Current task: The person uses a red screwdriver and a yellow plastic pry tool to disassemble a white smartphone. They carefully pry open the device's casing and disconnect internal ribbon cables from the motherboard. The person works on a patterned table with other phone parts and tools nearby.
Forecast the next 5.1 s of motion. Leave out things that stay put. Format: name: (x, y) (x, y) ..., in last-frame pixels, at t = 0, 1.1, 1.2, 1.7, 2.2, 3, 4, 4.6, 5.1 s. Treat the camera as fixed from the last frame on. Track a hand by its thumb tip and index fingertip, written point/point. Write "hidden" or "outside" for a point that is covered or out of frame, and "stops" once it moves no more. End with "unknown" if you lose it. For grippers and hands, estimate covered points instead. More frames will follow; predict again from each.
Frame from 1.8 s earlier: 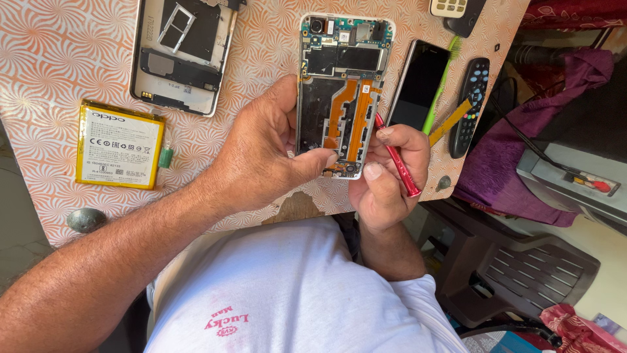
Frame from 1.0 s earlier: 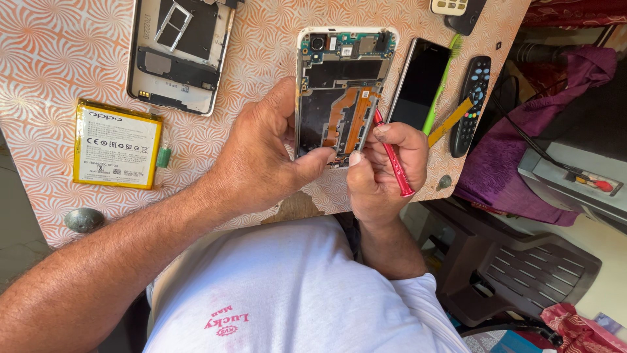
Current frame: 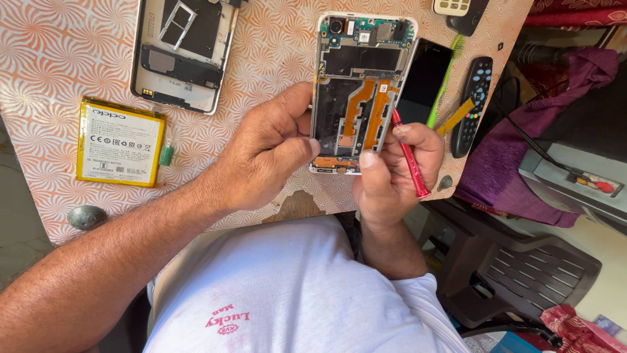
left hand: (306, 151)/(346, 104) (314, 134)/(345, 117) (312, 137)/(346, 120) (313, 136)/(346, 117) (313, 134)/(347, 117) (311, 134)/(346, 113) (309, 133)/(346, 108) stops
right hand: (371, 154)/(405, 132) (388, 171)/(412, 136) (388, 170)/(412, 137) (387, 168)/(410, 136) (386, 166)/(410, 135) (385, 165)/(407, 132) (380, 164)/(403, 131) stops

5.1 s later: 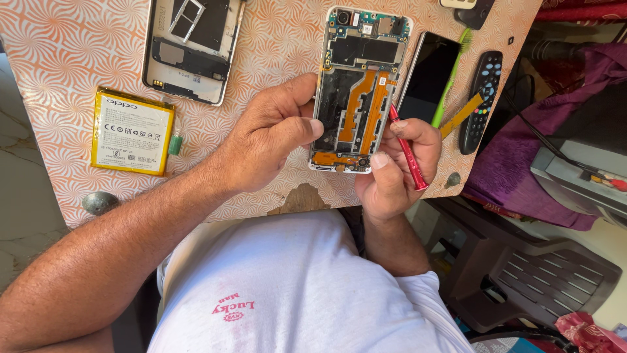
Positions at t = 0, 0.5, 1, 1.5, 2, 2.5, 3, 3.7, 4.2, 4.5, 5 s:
opened white smartphone with exposed circuitry: (359, 90) (358, 91) (349, 94) (344, 101) (346, 123) (343, 124) (344, 128) (338, 125) (339, 124) (340, 124) (337, 119)
red screwdriver: (406, 147) (405, 148) (397, 147) (388, 146) (392, 154) (377, 148) (409, 151) (422, 168) (418, 169) (419, 169) (438, 169)
left hand: (314, 130)/(349, 102) (315, 131)/(349, 105) (329, 116)/(340, 93) (325, 115)/(338, 88) (325, 127)/(344, 114) (321, 130)/(341, 117) (322, 130)/(349, 113) (317, 125)/(340, 111) (318, 125)/(341, 111) (317, 125)/(340, 111) (310, 124)/(328, 121)
right hand: (382, 156)/(403, 126) (379, 156)/(401, 127) (376, 154)/(394, 127) (371, 156)/(388, 129) (353, 146)/(394, 148) (351, 145)/(363, 139) (392, 154)/(408, 146) (417, 166)/(428, 158) (412, 169)/(421, 159) (413, 172)/(426, 158) (436, 173)/(451, 155)

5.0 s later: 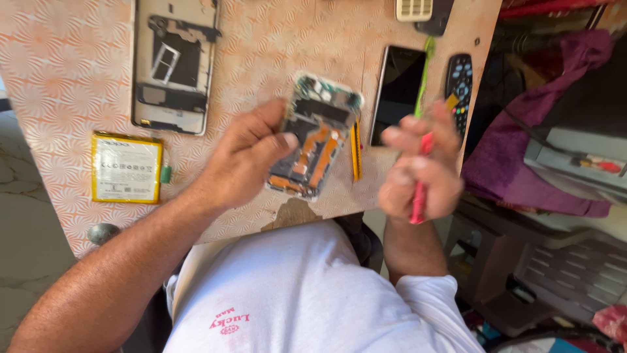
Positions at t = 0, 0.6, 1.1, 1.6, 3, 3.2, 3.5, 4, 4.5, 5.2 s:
opened white smartphone with exposed circuitry: (313, 135) (277, 108) (286, 115) (287, 118) (313, 147) stops
red screwdriver: (423, 172) (367, 80) (344, 47) stops
yellow utility knife (pry tool): (356, 150) (356, 150) (356, 150) (343, 142) (359, 180) (375, 172) (393, 163) (391, 162) (400, 158) (420, 157)
left hand: (289, 143)/(306, 138) (256, 116)/(271, 98) (261, 126)/(278, 93) (267, 126)/(282, 102) (293, 148)/(314, 120) (290, 148)/(314, 123) (284, 157)/(316, 127) (284, 163)/(318, 130) (283, 162)/(316, 129) (275, 155)/(312, 120)
right hand: (405, 178)/(418, 159) (354, 90)/(356, 73) (359, 76)/(336, 48) (351, 145)/(356, 107) (361, 181)/(375, 156) (373, 173)/(389, 151) (393, 162)/(401, 141) (389, 162)/(402, 142) (399, 156)/(411, 139) (414, 156)/(424, 138)

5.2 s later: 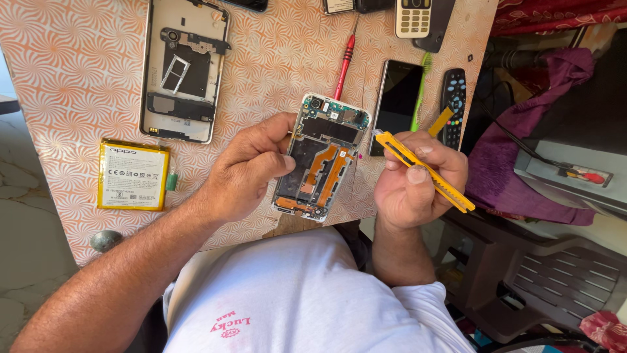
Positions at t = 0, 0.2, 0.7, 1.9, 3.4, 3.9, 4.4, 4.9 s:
yellow utility knife (pry tool): (424, 171) (425, 171) (417, 181) (399, 193) (406, 186) (405, 186) (400, 178) (397, 173)
left hand: (284, 166)/(320, 133) (285, 165)/(320, 132) (283, 166)/(317, 129) (285, 167)/(317, 135) (278, 158)/(315, 127) (281, 159)/(314, 126) (281, 160)/(315, 127) (283, 157)/(314, 122)
right hand: (416, 168)/(425, 151) (415, 169)/(427, 153) (408, 176)/(418, 164) (386, 191)/(396, 180) (391, 180)/(404, 170) (392, 178)/(406, 171) (387, 172)/(400, 162) (385, 168)/(396, 157)

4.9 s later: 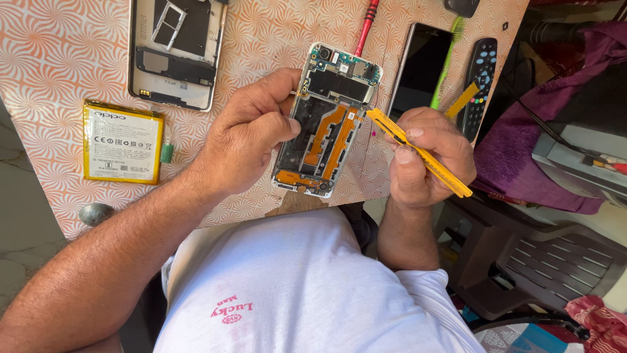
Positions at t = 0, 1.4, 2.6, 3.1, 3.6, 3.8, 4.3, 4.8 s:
yellow utility knife (pry tool): (418, 153) (421, 166) (413, 172) (422, 160) (433, 152) (441, 153) (444, 150) (446, 149)
right hand: (405, 146)/(418, 135) (407, 165)/(421, 143) (394, 168)/(401, 151) (406, 157)/(413, 136) (424, 151)/(426, 129) (431, 152)/(441, 131) (434, 146)/(444, 130) (434, 146)/(448, 128)

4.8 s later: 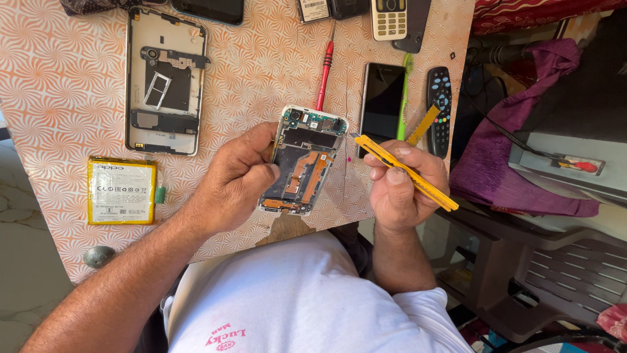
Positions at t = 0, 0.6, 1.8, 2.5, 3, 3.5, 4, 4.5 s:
opened white smartphone with exposed circuitry: (304, 160) (305, 162) (305, 183) (304, 185) (303, 181) (299, 163) (298, 158) (300, 158)
yellow utility knife (pry tool): (406, 172) (400, 175) (392, 157) (391, 147) (403, 151) (408, 173) (393, 174) (392, 168)
left hand: (270, 174)/(300, 141) (290, 168)/(304, 144) (294, 170)/(307, 157) (287, 175)/(309, 162) (285, 175)/(308, 162) (275, 166)/(296, 142) (279, 166)/(298, 145) (282, 170)/(300, 148)
right hand: (395, 171)/(404, 153) (380, 170)/(395, 160) (375, 157)/(381, 143) (376, 148)/(383, 134) (387, 150)/(397, 137) (387, 165)/(404, 155) (373, 157)/(393, 154) (373, 150)/(389, 146)

